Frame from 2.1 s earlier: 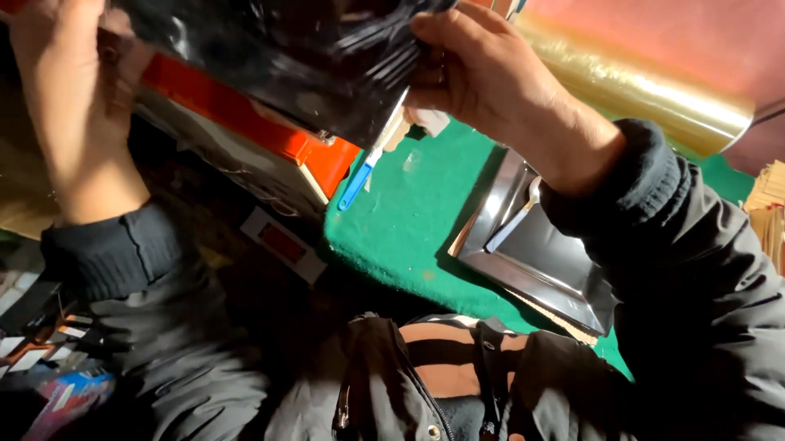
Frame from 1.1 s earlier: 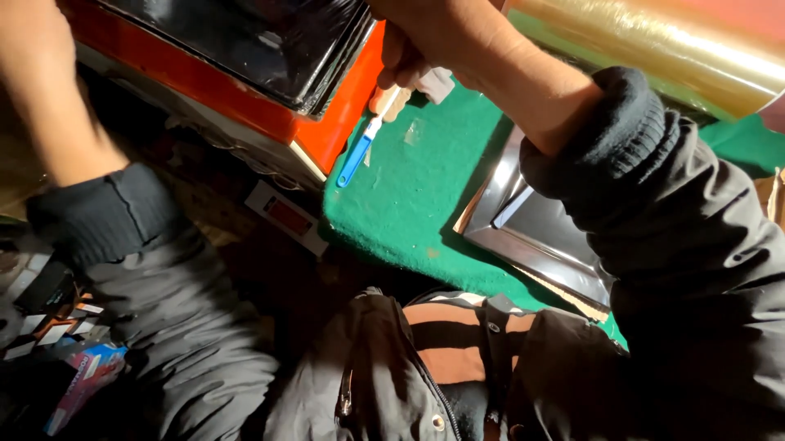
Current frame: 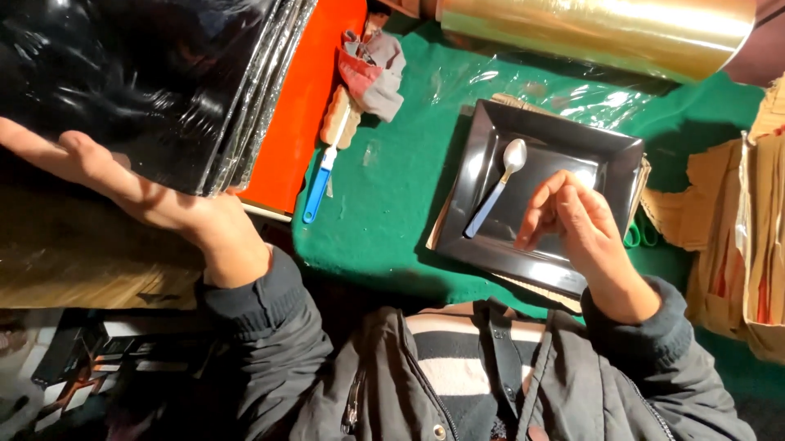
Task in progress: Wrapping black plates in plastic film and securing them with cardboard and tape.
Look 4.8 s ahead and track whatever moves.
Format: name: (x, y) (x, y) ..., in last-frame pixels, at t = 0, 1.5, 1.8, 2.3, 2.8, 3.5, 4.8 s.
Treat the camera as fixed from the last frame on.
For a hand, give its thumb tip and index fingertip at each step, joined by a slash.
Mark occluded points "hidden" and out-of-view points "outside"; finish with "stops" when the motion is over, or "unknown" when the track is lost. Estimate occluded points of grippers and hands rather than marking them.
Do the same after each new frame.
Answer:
blue-handled spoon: (498, 187) (492, 165) (388, 138) (41, 199) hidden hidden hidden
square black plate: (540, 196) (540, 196) (540, 196) (540, 196) (540, 196) (540, 196) (516, 206)
left hand: (187, 169)/(64, 137) (473, 185)/(469, 176) (384, 171)/(382, 155) (94, 226)/(67, 204) (112, 120)/(66, 89) (413, 196)/(413, 181) (429, 211)/(424, 209)
right hand: (573, 186)/(541, 205) (606, 243)/(629, 230) (609, 245)/(625, 236) (612, 240)/(623, 237) (612, 245)/(626, 235) (594, 249)/(619, 234) (599, 229)/(595, 236)

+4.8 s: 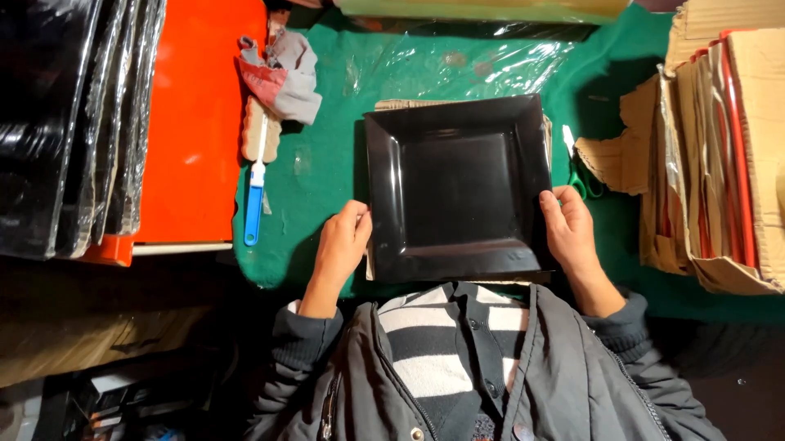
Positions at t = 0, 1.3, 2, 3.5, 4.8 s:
square black plate: (457, 190) (451, 187) (452, 189) (469, 306) hidden
square cardboard sheet: (472, 281) (472, 281) (449, 284) (460, 207) (447, 201)
left hand: (370, 214)/(366, 213) (367, 196)/(360, 193) (390, 178)/(370, 171) (361, 200)/(355, 190) (368, 232)/(372, 228)
right hand: (545, 195)/(543, 203) (532, 202)/(548, 185) (524, 185)/(528, 169) (579, 216)/(594, 221) (534, 227)/(530, 222)

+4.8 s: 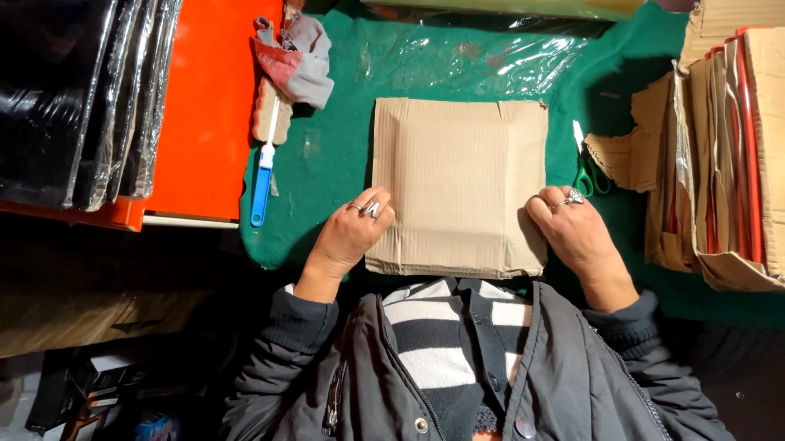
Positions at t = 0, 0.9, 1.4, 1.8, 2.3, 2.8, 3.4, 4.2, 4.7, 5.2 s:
blue-handled sponge brush: (267, 154) (267, 154) (267, 154) (268, 147) (282, 160) stops
left hand: (377, 215)/(382, 211) (364, 187)/(363, 172) (301, 165)/(268, 138) (273, 170)/(259, 149) (284, 178)/(267, 152) (430, 225)/(423, 184) (447, 243)/(442, 194) (447, 255)/(439, 197) (447, 250)/(438, 192) (443, 240)/(435, 182)
right hand: (543, 217)/(539, 211) (480, 237)/(468, 204) (480, 238)/(467, 204) (480, 238)/(468, 203) (482, 238)/(471, 204) (537, 221)/(541, 178) (506, 237)/(513, 190) (506, 247)/(512, 200) (504, 248)/(510, 201) outside

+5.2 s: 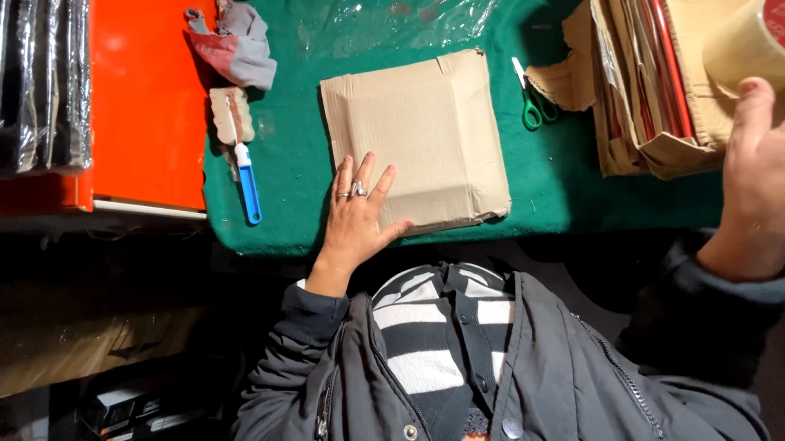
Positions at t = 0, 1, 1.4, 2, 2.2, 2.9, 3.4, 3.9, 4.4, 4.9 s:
roll of clear packing tape: (748, 49) (423, 190) (395, 167) (388, 174) (376, 192) (286, 190) (274, 180) (276, 178) (277, 179) (282, 178)
left hand: (412, 223)/(392, 167) (408, 212)/(400, 168) (398, 213)/(384, 164) (391, 216)/(376, 198) (371, 223)/(361, 209) (312, 234)/(275, 190) (271, 205)/(266, 191) (272, 204)/(271, 203) (276, 202)/(273, 194) (298, 211)/(293, 202)
right hand: (743, 127)/(768, 98) (471, 208)/(459, 204) (449, 204)/(450, 155) (461, 164)/(457, 164) (484, 142)/(476, 141) (383, 183)/(373, 182) (375, 169)/(356, 166) (379, 179)/(358, 173) (368, 203)/(347, 181) (362, 211)/(348, 181)

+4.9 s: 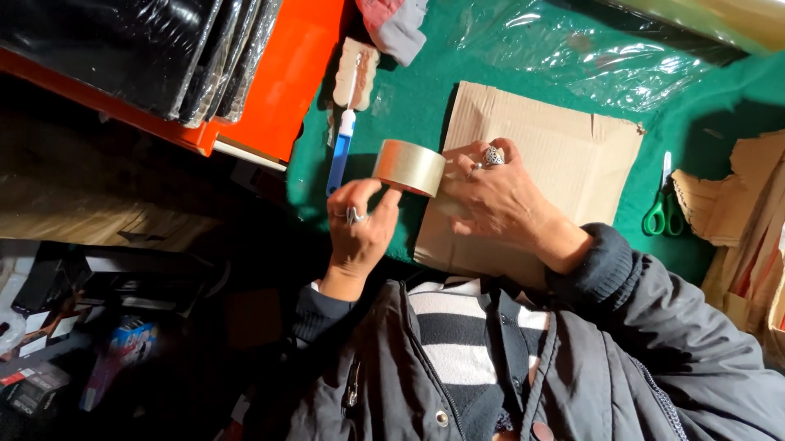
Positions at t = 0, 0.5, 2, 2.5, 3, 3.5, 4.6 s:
square black plate: hidden hidden hidden hidden (496, 153) (542, 160) (651, 287)
square cardboard sheet: (527, 187) (527, 187) (525, 195) (533, 192) (551, 187) (572, 183) (688, 191)
roll of clear packing tape: (408, 168) (400, 177) (400, 177) (400, 177) (454, 176) (490, 172) (633, 213)
left hand: (391, 197)/(394, 188) (424, 243)/(406, 206) (433, 217)/(433, 211) (438, 229)/(447, 226) (478, 232)/(484, 206) (507, 253)/(520, 211) (636, 387)/(664, 256)
right hand: (454, 224)/(453, 188) (450, 225)/(447, 190) (439, 230)/(437, 187) (453, 239)/(442, 187) (504, 219)/(488, 168) (523, 232)/(534, 161) (663, 270)/(665, 178)

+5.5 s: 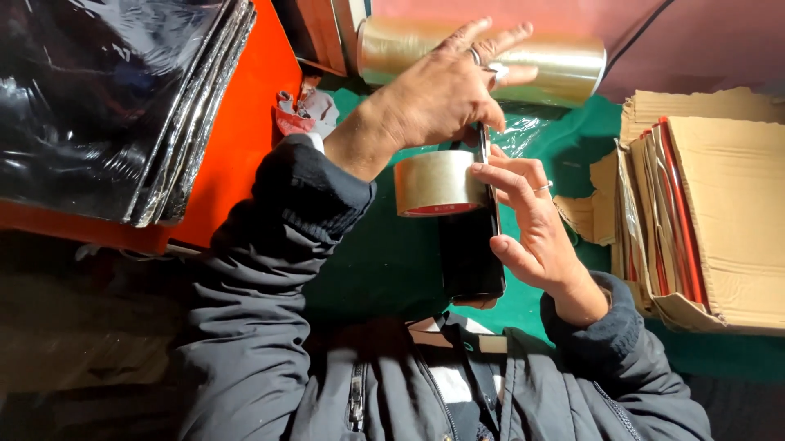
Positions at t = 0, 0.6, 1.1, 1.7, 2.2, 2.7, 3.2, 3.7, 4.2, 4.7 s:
square black plate: (472, 233) (475, 249) (441, 255) (445, 235) stops
square cardboard sheet: (492, 202) (482, 188) (485, 187) (531, 210) (524, 223) (519, 191) stops
roll of clear packing tape: (438, 183) (462, 250) (498, 244) (464, 175) (454, 172) (454, 163) (457, 174) (460, 193) stops
left hand: (485, 128)/(494, 132) (438, 164)/(432, 161) (433, 216)/(418, 186) (425, 180)/(410, 162) (421, 185)/(409, 162) (426, 211)/(433, 175) (425, 214)/(433, 176) (431, 232)/(426, 166) (444, 252)/(435, 207) (443, 257)/(433, 209)
right hand: (491, 241)/(478, 169) (550, 269)/(501, 197) (546, 208)/(508, 177) (483, 165)/(475, 152) (472, 173)/(472, 160) (451, 203)/(447, 182) (459, 204)/(458, 195) (464, 220)/(460, 215) stops

